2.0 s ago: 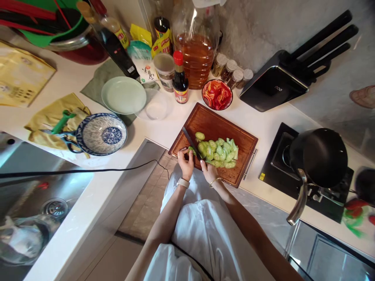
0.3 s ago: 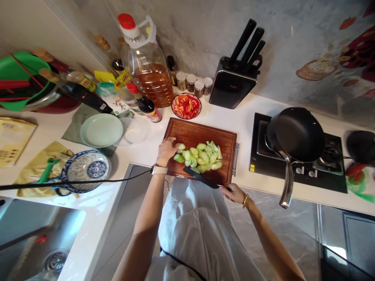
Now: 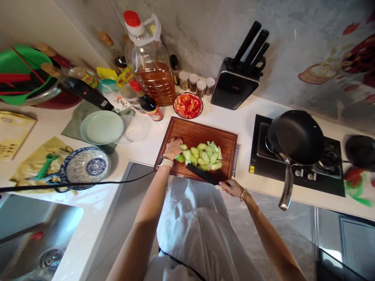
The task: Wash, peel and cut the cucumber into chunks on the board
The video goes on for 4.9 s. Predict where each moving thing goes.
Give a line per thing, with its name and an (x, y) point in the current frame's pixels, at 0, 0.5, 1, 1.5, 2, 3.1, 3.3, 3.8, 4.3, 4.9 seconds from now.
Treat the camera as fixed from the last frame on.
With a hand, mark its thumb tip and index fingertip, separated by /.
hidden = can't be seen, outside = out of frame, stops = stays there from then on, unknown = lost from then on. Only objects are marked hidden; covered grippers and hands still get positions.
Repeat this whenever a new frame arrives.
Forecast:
black kitchen cleaver: (203, 174) (212, 162) (225, 157) (223, 160) (227, 159) (191, 162) (196, 160) (201, 168) (201, 169) (194, 161)
cucumber end piece: (180, 158) (180, 158) (180, 158) (180, 158) (180, 158) (167, 161) (176, 163) (180, 161) (174, 163) (167, 167)
left hand: (182, 150)/(183, 144) (190, 142)/(188, 139) (191, 155)/(186, 140) (191, 155)/(189, 143) (204, 144)/(204, 139) (182, 158)/(177, 159) (186, 159)/(187, 159) (187, 163)/(188, 164) (187, 164)/(189, 165) (186, 166)/(188, 164)
right hand: (220, 182)/(224, 191) (227, 173)/(229, 183) (234, 171)/(230, 181) (233, 174)/(230, 184) (236, 174)/(232, 184) (204, 173)/(206, 184) (208, 172)/(210, 183) (208, 178)/(211, 185) (211, 178)/(214, 185) (205, 172)/(208, 177)

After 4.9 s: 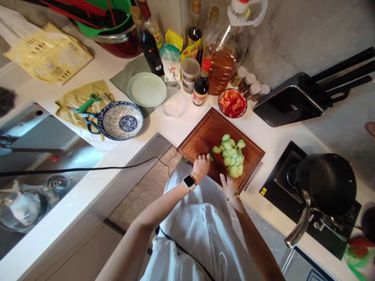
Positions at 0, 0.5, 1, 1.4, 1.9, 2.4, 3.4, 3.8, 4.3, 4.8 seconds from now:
right hand: (222, 174)/(220, 179) (221, 174)/(220, 179) (223, 173)/(221, 180) (227, 176)/(225, 184) (226, 178)/(225, 185) (221, 171)/(220, 176) (224, 175)/(223, 182) (219, 169)/(218, 176) (221, 170)/(218, 176) (220, 173)/(219, 180)

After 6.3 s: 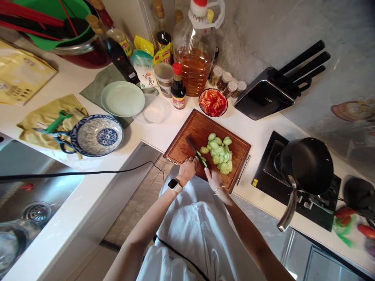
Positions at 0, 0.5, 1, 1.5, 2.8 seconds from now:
black kitchen cleaver: (196, 152) (216, 152) (215, 152) (218, 158) (235, 167)
cucumber end piece: (196, 158) (203, 150) hidden hidden hidden
left hand: (197, 161)/(197, 162) (200, 151)/(197, 151) (220, 163)/(213, 157) (221, 163)/(215, 157) (214, 168)/(210, 146)
right hand: (206, 168)/(205, 175) (224, 168)/(220, 176) (222, 172)/(225, 171) (224, 174)/(226, 174) (234, 186)/(224, 189)

